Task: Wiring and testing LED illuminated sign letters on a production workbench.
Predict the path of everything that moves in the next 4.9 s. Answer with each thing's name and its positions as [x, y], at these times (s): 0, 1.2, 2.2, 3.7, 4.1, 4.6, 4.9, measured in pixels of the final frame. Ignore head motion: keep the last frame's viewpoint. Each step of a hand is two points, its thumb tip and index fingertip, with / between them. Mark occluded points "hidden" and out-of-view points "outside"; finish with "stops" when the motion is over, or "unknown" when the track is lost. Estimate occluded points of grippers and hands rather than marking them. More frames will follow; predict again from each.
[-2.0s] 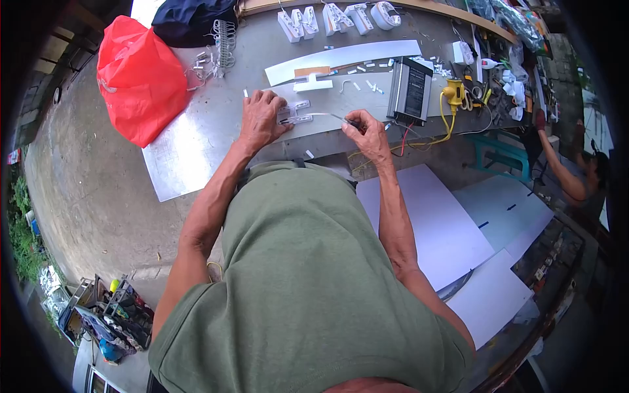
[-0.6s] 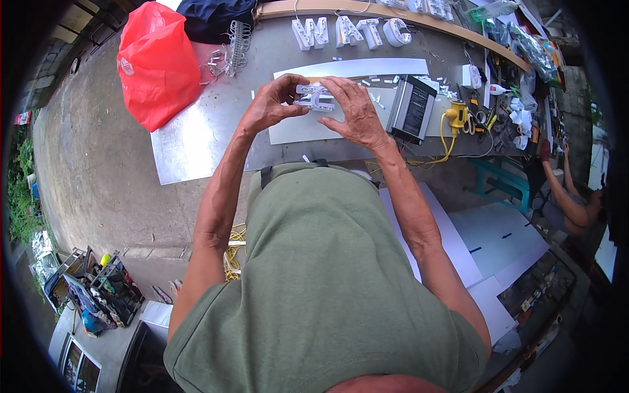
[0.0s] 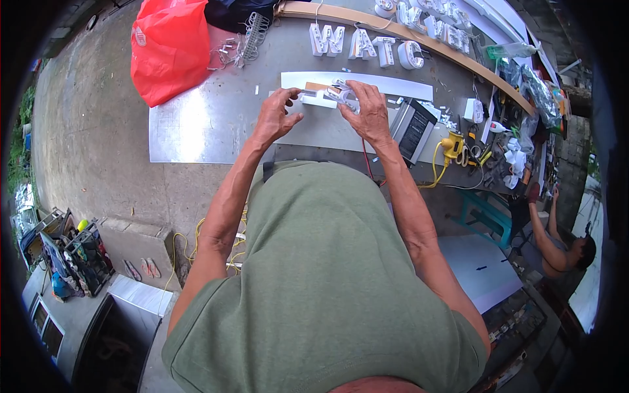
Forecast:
H-shaped LED insert: [341, 94] [333, 110] [463, 76] [435, 67] stops
white H letter shell with brown backing: [316, 94] [327, 104] [452, 75] [433, 70] stops
D-shaped LED insert: [477, 110] [477, 110] [477, 110] hidden [475, 109] [401, 110] [319, 125]
white D letter shell with brown backing: [472, 111] [472, 111] [472, 111] [473, 102] [472, 110] [400, 104] [375, 114]
left hand: [299, 117]/[299, 91] [318, 114]/[315, 101] [313, 102]/[316, 100] [311, 115]/[312, 114] [320, 114]/[323, 113] [342, 87]/[353, 112] [293, 79]/[305, 85]
right hand: [342, 107]/[350, 83] [325, 123]/[348, 99] [451, 80]/[467, 79] [462, 90]/[475, 93] [469, 108]/[484, 110] [390, 117]/[411, 93] [317, 138]/[331, 112]

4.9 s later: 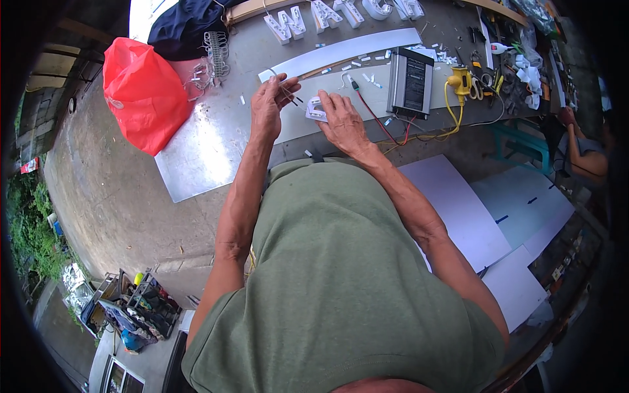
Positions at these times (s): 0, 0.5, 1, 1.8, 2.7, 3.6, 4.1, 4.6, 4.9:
white D letter shell with brown backing: [363, 75] [320, 119] stops
red and black lead with plug: [355, 85] hidden hidden hidden [366, 81] [372, 98] [369, 98] [361, 103] [360, 106]
left hand: [270, 76]/[286, 76] [301, 88]/[307, 89] [324, 85]/[319, 69] [337, 72]/[339, 69] [325, 73]/[323, 72] [342, 100]/[340, 97] [341, 101]/[340, 98] [343, 106]/[341, 101] [342, 109]/[342, 106]
right hand: [320, 122]/[322, 92] [314, 97]/[327, 70] [333, 72]/[331, 70] [342, 67]/[342, 64] [366, 85]/[367, 80] [374, 102]/[372, 92] [371, 103]/[369, 92] [364, 108]/[359, 93] [362, 112]/[356, 93]

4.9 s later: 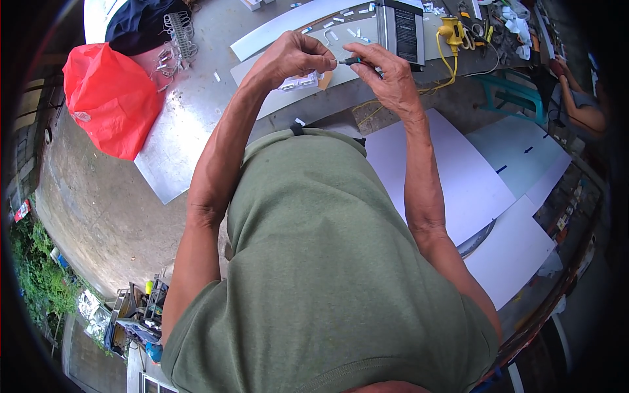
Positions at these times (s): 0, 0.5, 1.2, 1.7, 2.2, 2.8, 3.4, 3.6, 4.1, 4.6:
D-shaped LED insert: [300, 83] [299, 86] [299, 85] [297, 81] [291, 94] [283, 90] [285, 89] [286, 82] [282, 50] [344, 9]
white D letter shell with brown backing: [323, 81] [323, 81] [323, 81] [323, 81] [323, 81] [309, 69] [316, 66] [323, 57] [337, 21] outside
red and black lead with plug: [352, 61] [353, 66] [351, 67] [350, 61] [363, 45] [361, 29] stops
left hand: [332, 67]/[331, 65] [334, 69]/[333, 66] [335, 70]/[333, 67] [331, 64]/[330, 60] [323, 50]/[322, 47] [272, 64]/[258, 47] [268, 70]/[264, 72] [263, 63]/[260, 66] [257, 16]/[263, 22] outside
right hand: [354, 68]/[345, 47] [351, 71]/[346, 59] [349, 73]/[344, 64] [348, 68]/[343, 58] [358, 52]/[358, 38] [314, 91]/[318, 58] [315, 84]/[324, 56] [317, 78]/[330, 53] [337, 39]/[326, 20] [347, 17]/outside

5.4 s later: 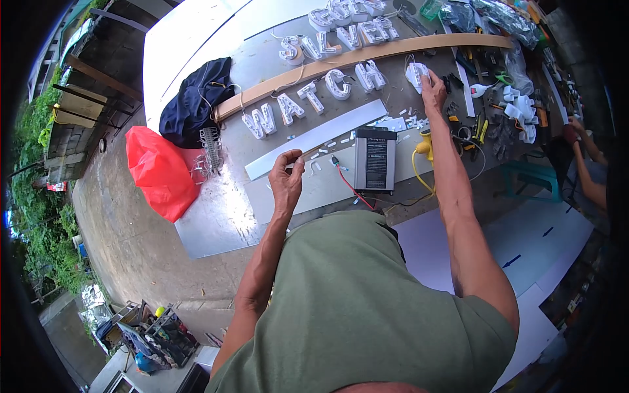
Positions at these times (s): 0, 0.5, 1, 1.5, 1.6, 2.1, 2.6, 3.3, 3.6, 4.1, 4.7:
D-shaped LED insert: [419, 75] [420, 79] [433, 72] stops
black and silver power supply: [374, 160] [374, 160] [374, 160] [374, 160] [374, 160] [376, 160] [387, 149] [381, 132] [376, 127] stops
red and black lead with plug: [335, 161] [335, 161] [335, 161] [338, 160] [345, 156] [321, 132] [317, 112] [318, 72] [324, 75] [333, 78] [353, 73]
left hand: [301, 158]/[299, 153] [292, 142]/[289, 136] [314, 167]/[313, 174] [356, 175]/[351, 180] [356, 176]/[352, 182] [335, 158]/[337, 163] [332, 139]/[335, 144] [327, 93]/[332, 98] [333, 98]/[333, 101] [334, 103]/[330, 102] [304, 65]/[281, 46]
right hand: [422, 75]/[427, 69] [427, 79]/[430, 73] [414, 110]/[415, 110] [377, 216]/[380, 207] [369, 219]/[372, 207] [381, 149]/[402, 131] [380, 122]/[412, 110] [400, 102]/[425, 100] [328, 75]/[326, 79] [336, 82]/[332, 80] [357, 80]/[353, 75]

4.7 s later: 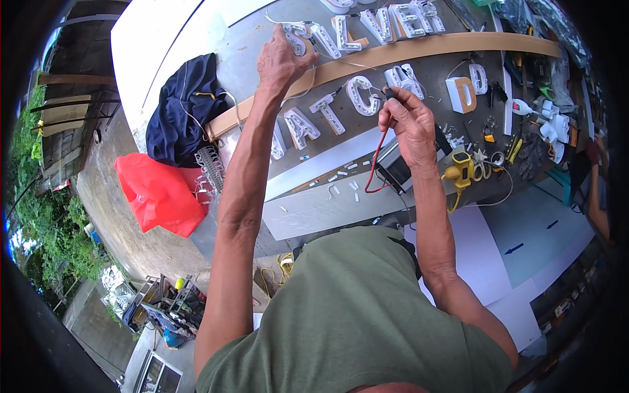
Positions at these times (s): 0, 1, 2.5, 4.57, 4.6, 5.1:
red and black lead with plug: [388, 94] [380, 97] [344, 90] [358, 86] stops
S-shaped LED letter: [296, 38] [270, 56] [268, 60] [260, 67] [259, 68] [257, 71]
left hand: [316, 57]/[281, 31] [349, 68]/[353, 51] [325, 93]/[326, 86] stops
right hand: [393, 102]/[386, 91] [382, 103]/[376, 94] [333, 92]/[336, 84] [356, 93]/[355, 85] stops

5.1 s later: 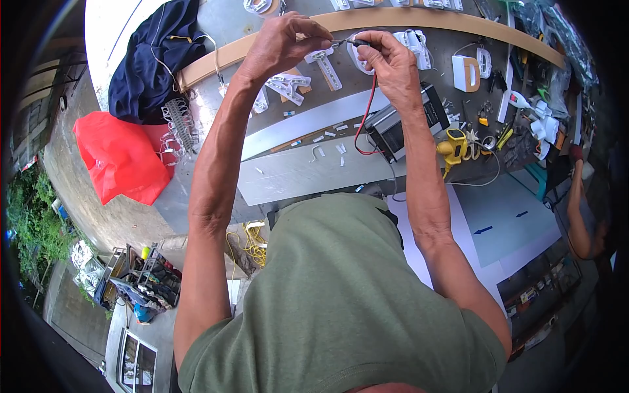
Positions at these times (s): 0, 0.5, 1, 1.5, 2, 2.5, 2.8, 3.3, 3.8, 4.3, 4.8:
red and black lead with plug: [360, 43] [359, 45] [355, 46] [353, 49] [362, 51] [362, 51] [366, 50] [386, 58] [392, 64] [390, 55] [401, 51]
S-shaped LED letter: [258, 4] [259, 5] [260, 8] [259, 9] [258, 0] outside outside stops
left hand: [329, 47]/[329, 36] [329, 48]/[328, 38] [336, 46]/[335, 37] [338, 47]/[338, 41] [342, 50]/[342, 41] [343, 50]/[342, 43] [333, 34]/[336, 25] [333, 12]/[329, 4] outside outside [368, 38]/[372, 30]
right hand: [360, 49]/[358, 41] [359, 52]/[357, 43] [352, 54]/[351, 42] [345, 57]/[347, 42] [351, 54]/[353, 47] [351, 53]/[353, 46] [360, 57]/[359, 45] [384, 62]/[382, 50] [390, 69]/[388, 56] [387, 60]/[383, 47] [409, 49]/[401, 38]

